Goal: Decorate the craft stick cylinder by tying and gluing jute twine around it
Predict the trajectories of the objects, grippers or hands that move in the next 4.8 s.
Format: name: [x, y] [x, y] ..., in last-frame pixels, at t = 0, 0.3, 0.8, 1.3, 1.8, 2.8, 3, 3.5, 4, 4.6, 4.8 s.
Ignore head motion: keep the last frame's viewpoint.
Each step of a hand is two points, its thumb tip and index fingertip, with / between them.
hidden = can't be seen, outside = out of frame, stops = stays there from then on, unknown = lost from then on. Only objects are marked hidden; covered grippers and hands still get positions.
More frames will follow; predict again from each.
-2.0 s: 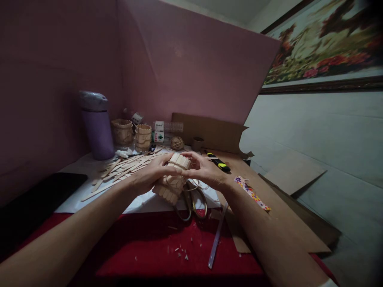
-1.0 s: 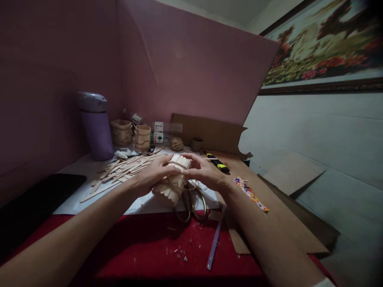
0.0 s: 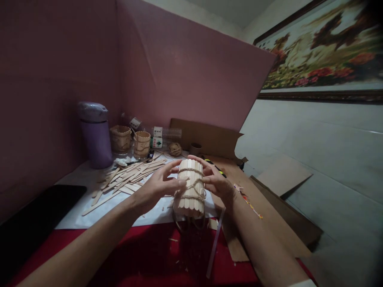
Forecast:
twine-wrapped craft stick cylinder: [190, 187] [198, 187] [193, 189] [191, 190] [185, 185] [187, 185] [187, 184] [185, 186] [184, 187] stops
left hand: [186, 180]/[185, 161] [185, 177]/[189, 162] [193, 189]/[188, 162] [189, 181]/[186, 162] [183, 170]/[185, 168] [185, 183]/[187, 168] [184, 180]/[188, 169] [187, 185]/[187, 167] [186, 186]/[187, 168] [187, 178]/[188, 171] [183, 172]/[183, 168]
right hand: [200, 182]/[189, 157] [205, 181]/[192, 156] [204, 185]/[190, 158] [202, 185]/[190, 159] [197, 182]/[191, 157] [198, 181]/[192, 156] [199, 180]/[192, 156] [197, 182]/[191, 157] [193, 183]/[188, 159] stops

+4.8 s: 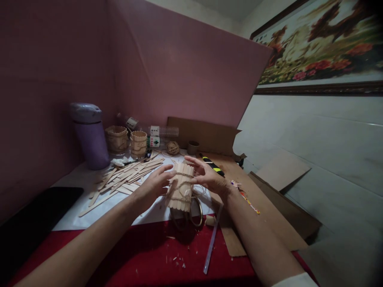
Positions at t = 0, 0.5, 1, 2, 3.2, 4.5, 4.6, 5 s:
twine-wrapped craft stick cylinder: [180, 187] [182, 187] [183, 189] [180, 187] [171, 178] [173, 185] stops
left hand: [178, 171]/[179, 167] [180, 170]/[184, 168] [180, 172]/[184, 168] [182, 176]/[184, 169] [181, 174]/[173, 163] [179, 175]/[183, 176] [180, 176]/[182, 176] [181, 175]/[182, 171]
right hand: [190, 182]/[184, 158] [192, 182]/[183, 161] [193, 183]/[183, 161] [192, 181]/[184, 158] [180, 175]/[181, 174] [186, 173]/[182, 178] stops

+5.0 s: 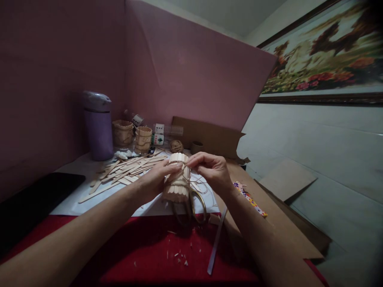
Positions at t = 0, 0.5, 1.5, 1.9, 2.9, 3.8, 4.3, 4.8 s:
twine-wrapped craft stick cylinder: [177, 178] [178, 178] [178, 180] [178, 182] [177, 181] [175, 180] [168, 168] [169, 167]
left hand: [186, 166]/[186, 164] [183, 168]/[187, 164] [186, 167]/[190, 160] [188, 169]/[189, 164] [191, 168]/[191, 166] [183, 168]/[183, 159] [176, 160]/[179, 151] [172, 160]/[180, 153]
right hand: [191, 165]/[189, 167] [189, 164]/[187, 163] [191, 162]/[189, 164] [184, 165]/[181, 163] [181, 156]/[191, 176] [186, 165]/[193, 172] [186, 166]/[191, 173] [186, 165]/[184, 172]

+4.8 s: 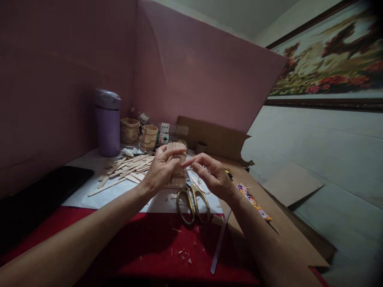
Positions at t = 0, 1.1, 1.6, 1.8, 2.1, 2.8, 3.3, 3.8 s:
left hand: [178, 159]/[186, 152] [177, 162]/[186, 152] [177, 159]/[182, 148] [180, 157]/[170, 139] [184, 159]/[180, 156] [178, 157]/[172, 152] [179, 156]/[172, 151] [178, 157]/[181, 158]
right hand: [193, 164]/[190, 171] [191, 157]/[192, 168] [189, 157]/[191, 167] [190, 156]/[191, 167] [193, 155]/[193, 166] [190, 156]/[189, 168] [189, 156]/[188, 167] [189, 161]/[192, 168]

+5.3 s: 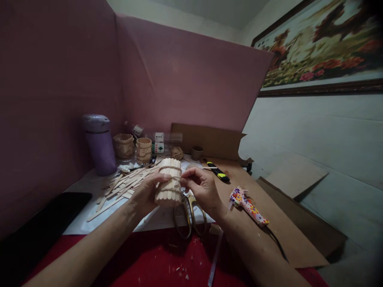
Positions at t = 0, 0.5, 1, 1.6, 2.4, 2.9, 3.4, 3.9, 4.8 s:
twine-wrapped craft stick cylinder: [169, 182] [170, 182] [170, 182] [172, 184] [169, 178] [172, 182] [178, 180] [175, 182] [174, 185]
left hand: [171, 178]/[174, 170] [173, 180]/[175, 168] [169, 178]/[179, 173] [172, 181]/[177, 170] [170, 177]/[175, 168] [175, 179]/[174, 165] [174, 168]/[178, 162] [179, 178]/[178, 165] [181, 178]/[179, 169]
right hand: [181, 179]/[182, 179] [185, 176]/[184, 177] [187, 175]/[187, 176] [188, 178]/[182, 181] [182, 173]/[182, 169] [177, 179]/[177, 171] [182, 176]/[181, 170] [180, 178]/[180, 170] [179, 176]/[178, 172]

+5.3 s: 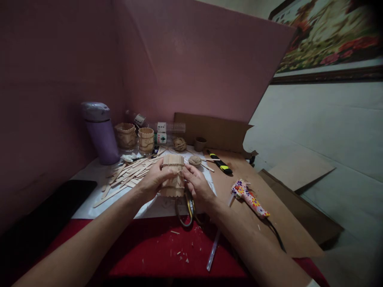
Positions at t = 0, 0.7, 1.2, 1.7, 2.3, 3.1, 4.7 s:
left hand: [181, 172]/[178, 161] [179, 170]/[178, 159] [180, 172]/[175, 155] [179, 173]/[173, 154] [179, 177]/[171, 158] [179, 175]/[171, 156] [179, 179]/[173, 159]
right hand: [181, 167]/[178, 165] [180, 170]/[180, 163] [182, 171]/[179, 165] [181, 172]/[181, 165] [180, 177]/[181, 167] stops

